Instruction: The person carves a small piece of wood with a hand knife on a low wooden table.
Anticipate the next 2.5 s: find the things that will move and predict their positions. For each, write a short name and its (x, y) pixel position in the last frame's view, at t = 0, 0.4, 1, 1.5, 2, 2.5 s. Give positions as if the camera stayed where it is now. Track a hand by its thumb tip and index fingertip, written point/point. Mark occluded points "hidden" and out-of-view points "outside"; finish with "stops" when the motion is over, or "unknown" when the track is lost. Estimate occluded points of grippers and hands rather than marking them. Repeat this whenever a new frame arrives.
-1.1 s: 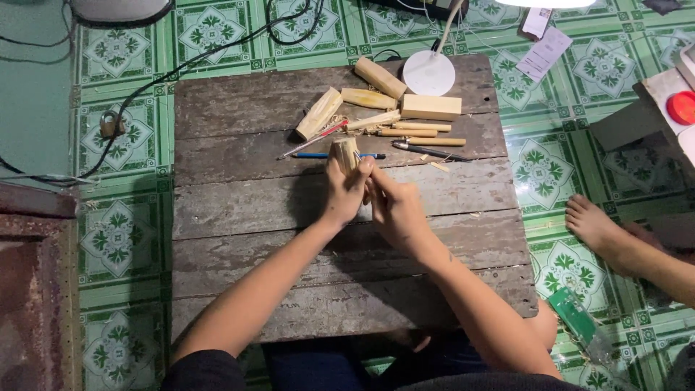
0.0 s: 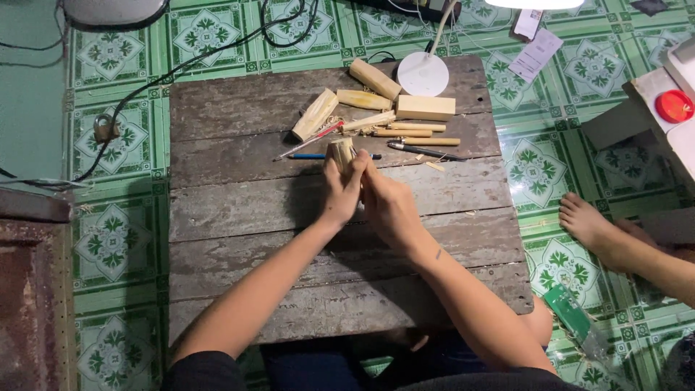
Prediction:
small carving knife: (356, 160) (357, 152) (359, 151) (361, 152) (372, 150) (356, 143)
left hand: (357, 158)/(351, 160) (365, 152)/(348, 148) (371, 151)/(357, 154) (378, 148)/(362, 158) (371, 154)/(365, 158) (358, 146)/(346, 131)
right hand: (366, 182)/(359, 147) (365, 180)/(361, 144) (365, 176)/(365, 145) (366, 182)/(364, 146) (374, 170)/(372, 135) (376, 173)/(360, 146)

